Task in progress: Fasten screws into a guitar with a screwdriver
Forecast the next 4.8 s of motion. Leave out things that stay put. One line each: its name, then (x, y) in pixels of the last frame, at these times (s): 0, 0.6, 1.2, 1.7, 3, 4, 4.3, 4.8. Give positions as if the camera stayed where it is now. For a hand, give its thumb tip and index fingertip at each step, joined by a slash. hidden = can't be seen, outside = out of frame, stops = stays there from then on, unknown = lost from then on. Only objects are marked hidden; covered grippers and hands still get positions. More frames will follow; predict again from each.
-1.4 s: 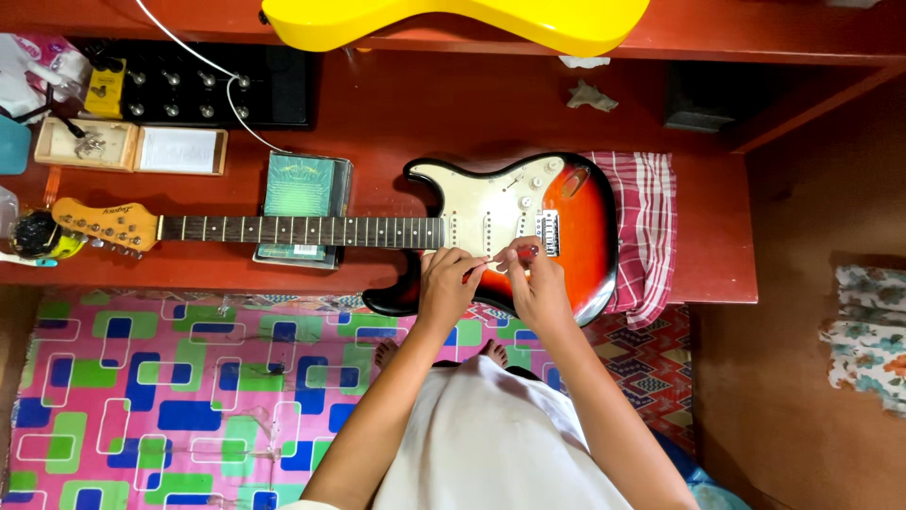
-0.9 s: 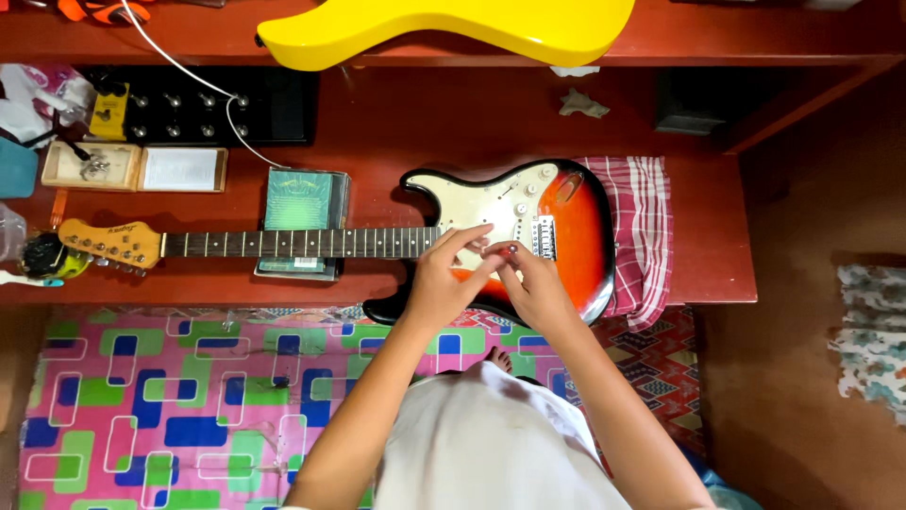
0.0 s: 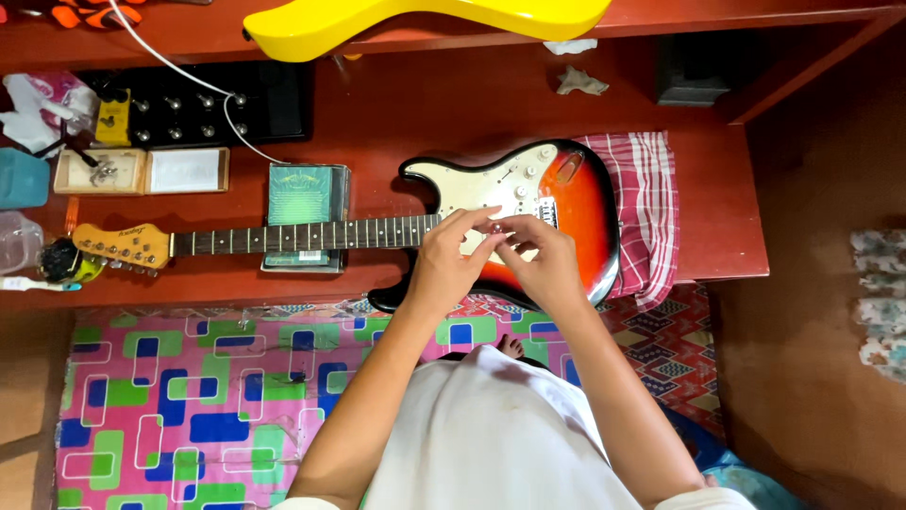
left hand: (502, 237)/(504, 212) (494, 233)/(503, 217) (494, 238)/(507, 223) (506, 243)/(510, 230) (495, 235)/(494, 223) (509, 233)/(494, 226) (509, 234)/(510, 218) (499, 232)/(504, 218)
right hand: (495, 240)/(498, 225) (496, 241)/(499, 225) (496, 242)/(502, 234) (500, 246)/(496, 236) (495, 242)/(499, 239) (502, 233)/(506, 243) (505, 234)/(513, 243) (496, 237)/(503, 234)

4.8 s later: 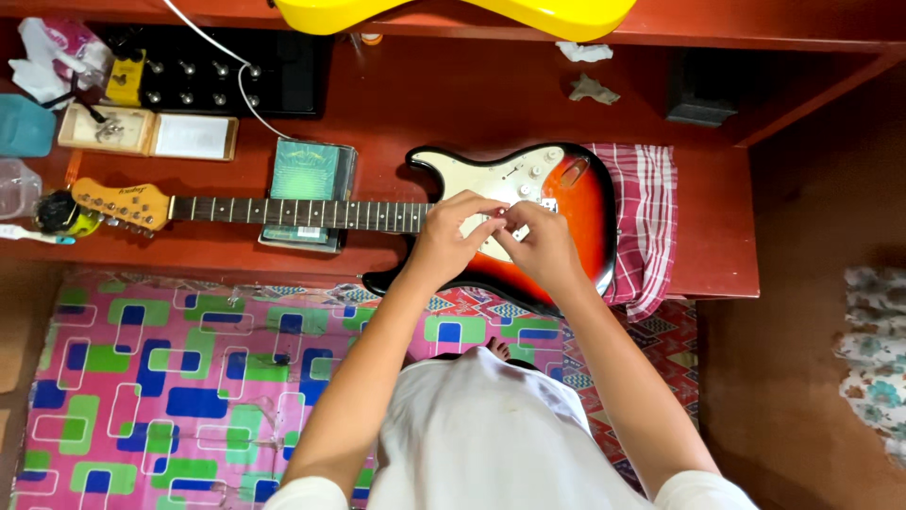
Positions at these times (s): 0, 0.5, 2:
small red-handled screwdriver: (503, 215) (378, 193) (192, 183)
left hand: (502, 222)/(508, 208) (383, 195)/(380, 167) (18, 226)/(20, 223)
right hand: (498, 229)/(505, 226) (384, 225)/(388, 223) (191, 179)/(210, 185)

